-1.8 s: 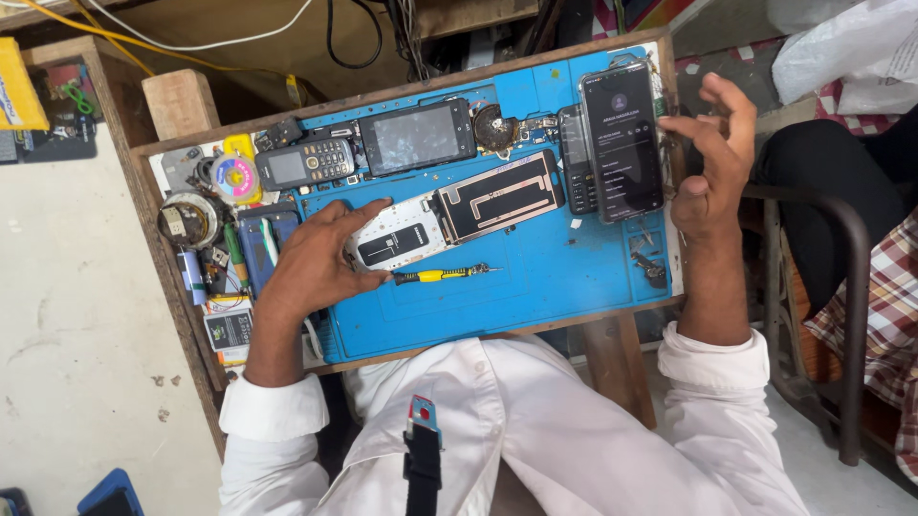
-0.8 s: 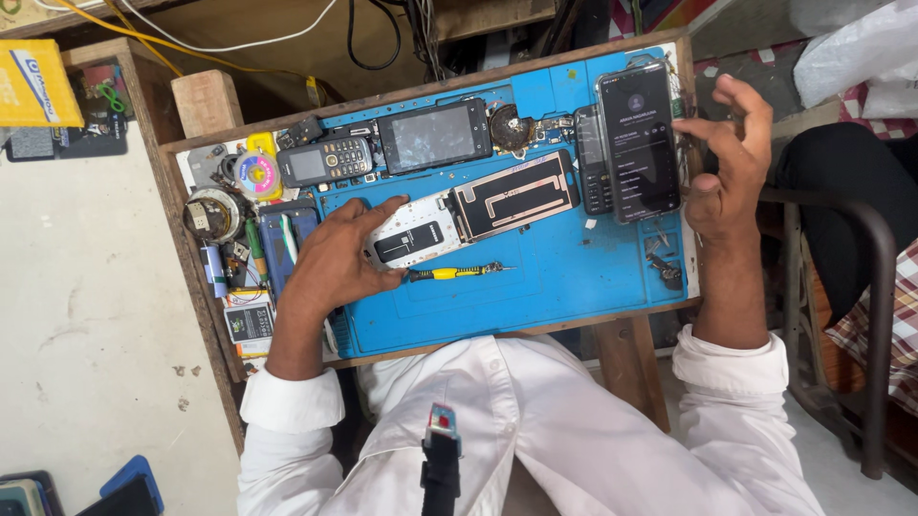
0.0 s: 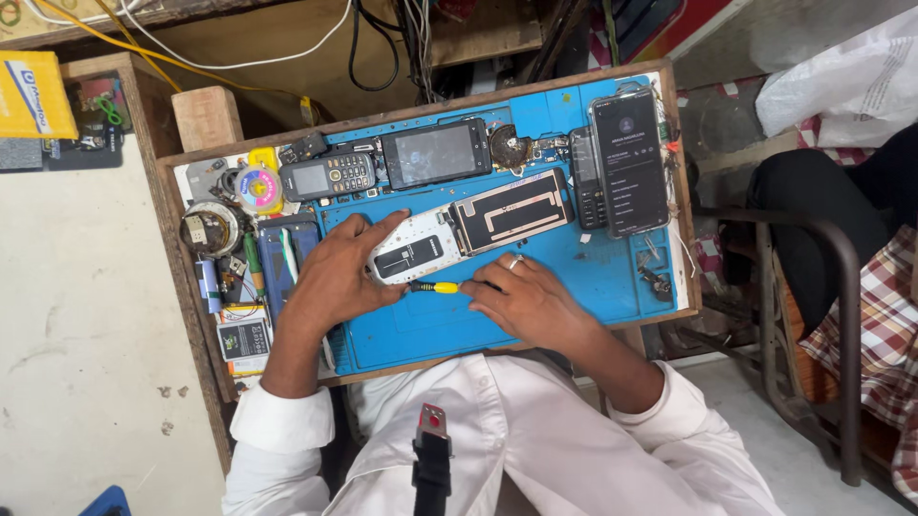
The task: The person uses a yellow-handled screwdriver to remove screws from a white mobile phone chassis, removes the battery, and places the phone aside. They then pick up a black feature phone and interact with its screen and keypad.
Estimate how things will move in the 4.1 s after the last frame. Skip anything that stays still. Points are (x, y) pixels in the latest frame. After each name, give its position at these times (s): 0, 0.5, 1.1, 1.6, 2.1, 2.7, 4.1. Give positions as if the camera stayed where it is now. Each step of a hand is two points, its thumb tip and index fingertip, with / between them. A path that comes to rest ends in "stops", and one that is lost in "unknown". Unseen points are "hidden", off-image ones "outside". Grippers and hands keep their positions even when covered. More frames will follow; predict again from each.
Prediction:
yellow and black screwdriver: (453, 288) (462, 294) (485, 299) (482, 299) (489, 306) (495, 314) (466, 310)
right hand: (473, 314)/(465, 291) (478, 301)/(477, 289) (487, 304)/(491, 292) (488, 306)/(488, 295) (490, 309)/(495, 299) (489, 316)/(487, 305) (484, 312)/(481, 304)

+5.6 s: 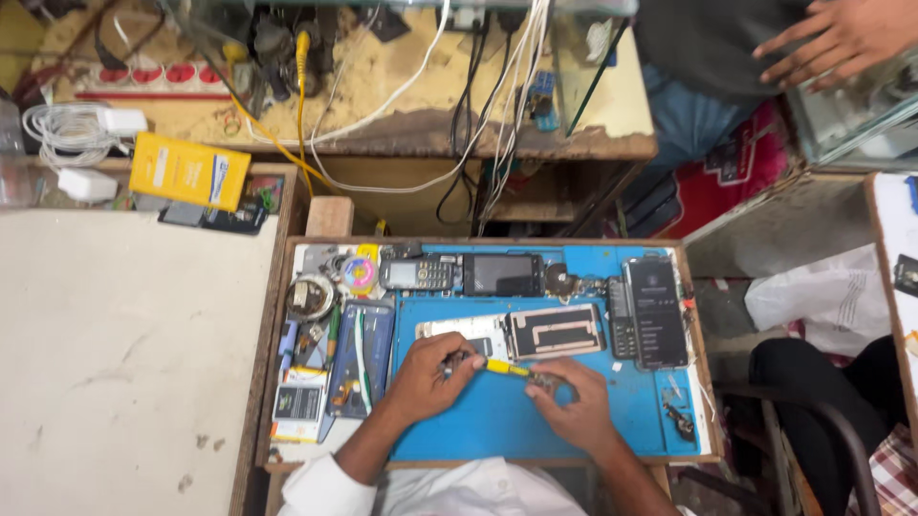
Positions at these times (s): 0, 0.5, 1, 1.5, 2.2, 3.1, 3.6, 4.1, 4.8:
yellow and black screwdriver: (506, 368) (504, 374) (504, 388) (502, 387) (502, 388) (501, 384) (544, 378) (560, 374) (568, 369)
left hand: (480, 366)/(473, 364) (490, 373)/(491, 356) (499, 382)/(500, 367) (509, 396)/(508, 375) (509, 392)/(508, 382) (501, 395)/(507, 372) (504, 399)/(503, 360) (501, 385)/(502, 371) (498, 390)/(508, 381)
right hand: (531, 394)/(534, 372) (514, 392)/(512, 373) (506, 401)/(501, 391) (509, 401)/(505, 384) (511, 400)/(515, 373) (521, 396)/(531, 364) (548, 381)/(550, 369) (572, 378)/(567, 362) (562, 369)/(570, 355)

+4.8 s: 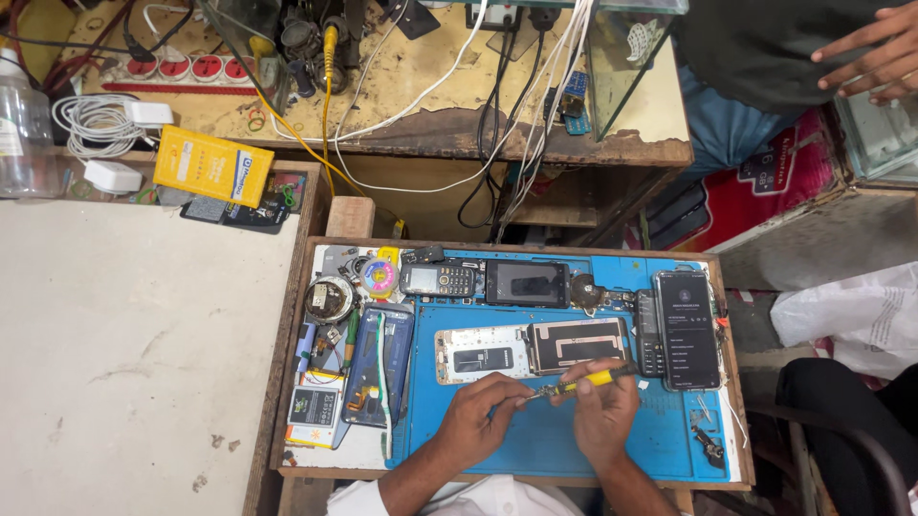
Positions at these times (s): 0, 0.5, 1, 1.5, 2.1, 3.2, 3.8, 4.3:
yellow and black screwdriver: (590, 381) (576, 377) (569, 382) (568, 376) (545, 402) (528, 392) stops
left hand: (516, 400)/(527, 392) (532, 431)/(537, 427) (532, 443)/(533, 436) (532, 439)/(536, 435) (544, 424)/(543, 400) (541, 412)/(533, 391) (537, 402)/(542, 389) (540, 403)/(547, 394)
right hand: (583, 381)/(591, 366) (576, 381)/(568, 366) (566, 388)/(560, 371) (567, 384)/(558, 368) (618, 377)/(659, 347) (660, 359)/(720, 327) stops

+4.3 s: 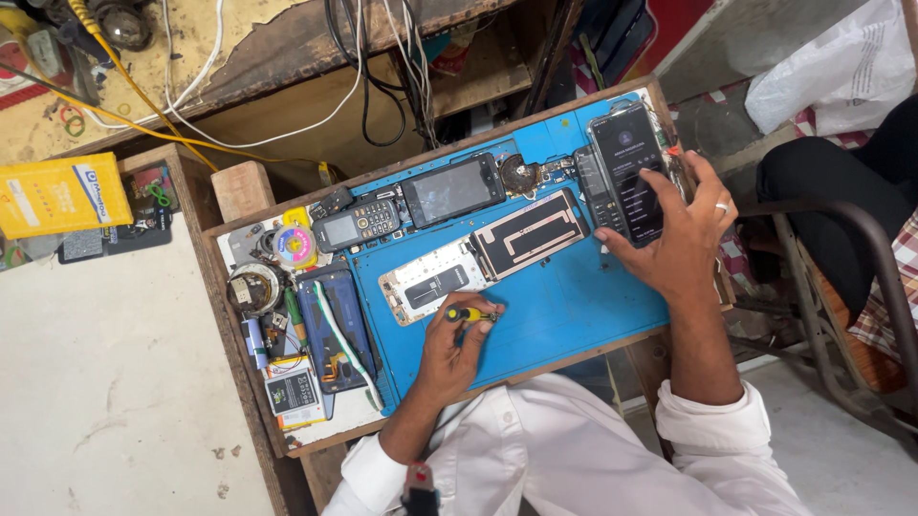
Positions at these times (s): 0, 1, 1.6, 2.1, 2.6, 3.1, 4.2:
yellow and black screwdriver: (475, 314) (478, 324) (491, 321) (483, 330) (488, 323) (486, 327) (492, 343)
left hand: (489, 322)/(493, 311) (477, 328)/(489, 308) (494, 335)/(493, 316) (482, 329)/(489, 310) (493, 331)/(490, 313) (499, 336)/(486, 322) (498, 344)/(480, 332)
right hand: (594, 233)/(647, 174) (596, 227)/(642, 172) (604, 228)/(654, 175) (604, 227)/(661, 172) (609, 223)/(667, 172) (678, 215)/(666, 185) (613, 234)/(647, 181)

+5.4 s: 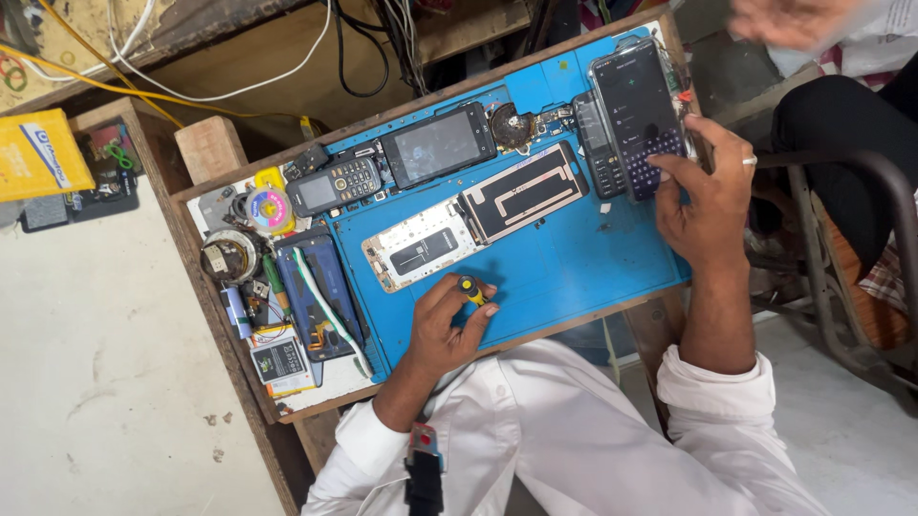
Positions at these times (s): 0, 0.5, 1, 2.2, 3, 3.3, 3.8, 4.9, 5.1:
yellow and black screwdriver: (476, 297) (493, 290) (499, 277) (501, 279) (500, 278) (499, 279) (498, 283) (489, 271) (488, 271)
left hand: (497, 305)/(487, 298) (507, 309)/(497, 286) (506, 306)/(491, 279) (503, 306)/(490, 286) (502, 305)/(489, 284) (502, 305)/(489, 284) (503, 303)/(488, 286) (491, 291)/(480, 274) (489, 291)/(479, 273)
right hand: (668, 172)/(655, 162) (664, 175)/(648, 164) (671, 186)/(659, 178) (663, 185)/(644, 173) (679, 179)/(666, 169) (676, 180)/(663, 172) (661, 179)/(645, 169) (681, 183)/(673, 176) (692, 177)/(686, 170)

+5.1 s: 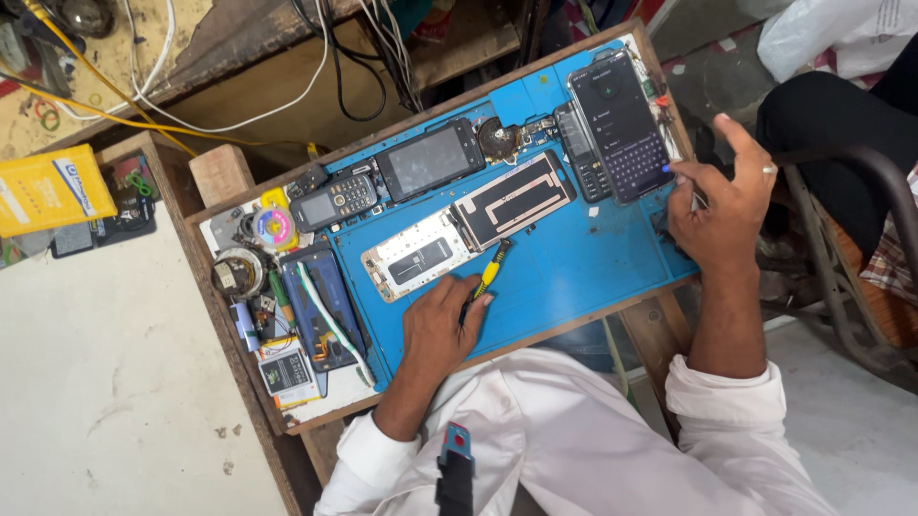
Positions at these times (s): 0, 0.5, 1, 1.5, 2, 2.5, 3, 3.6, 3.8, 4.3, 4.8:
right hand: (684, 178)/(677, 172) (681, 173)/(672, 163) (680, 173)/(672, 161) (680, 172)/(673, 160) (684, 173)/(673, 159) (683, 173)/(673, 159) (641, 188)/(653, 152) (610, 213)/(643, 134) (619, 216)/(648, 140) (677, 175)/(671, 163) (685, 175)/(672, 164)

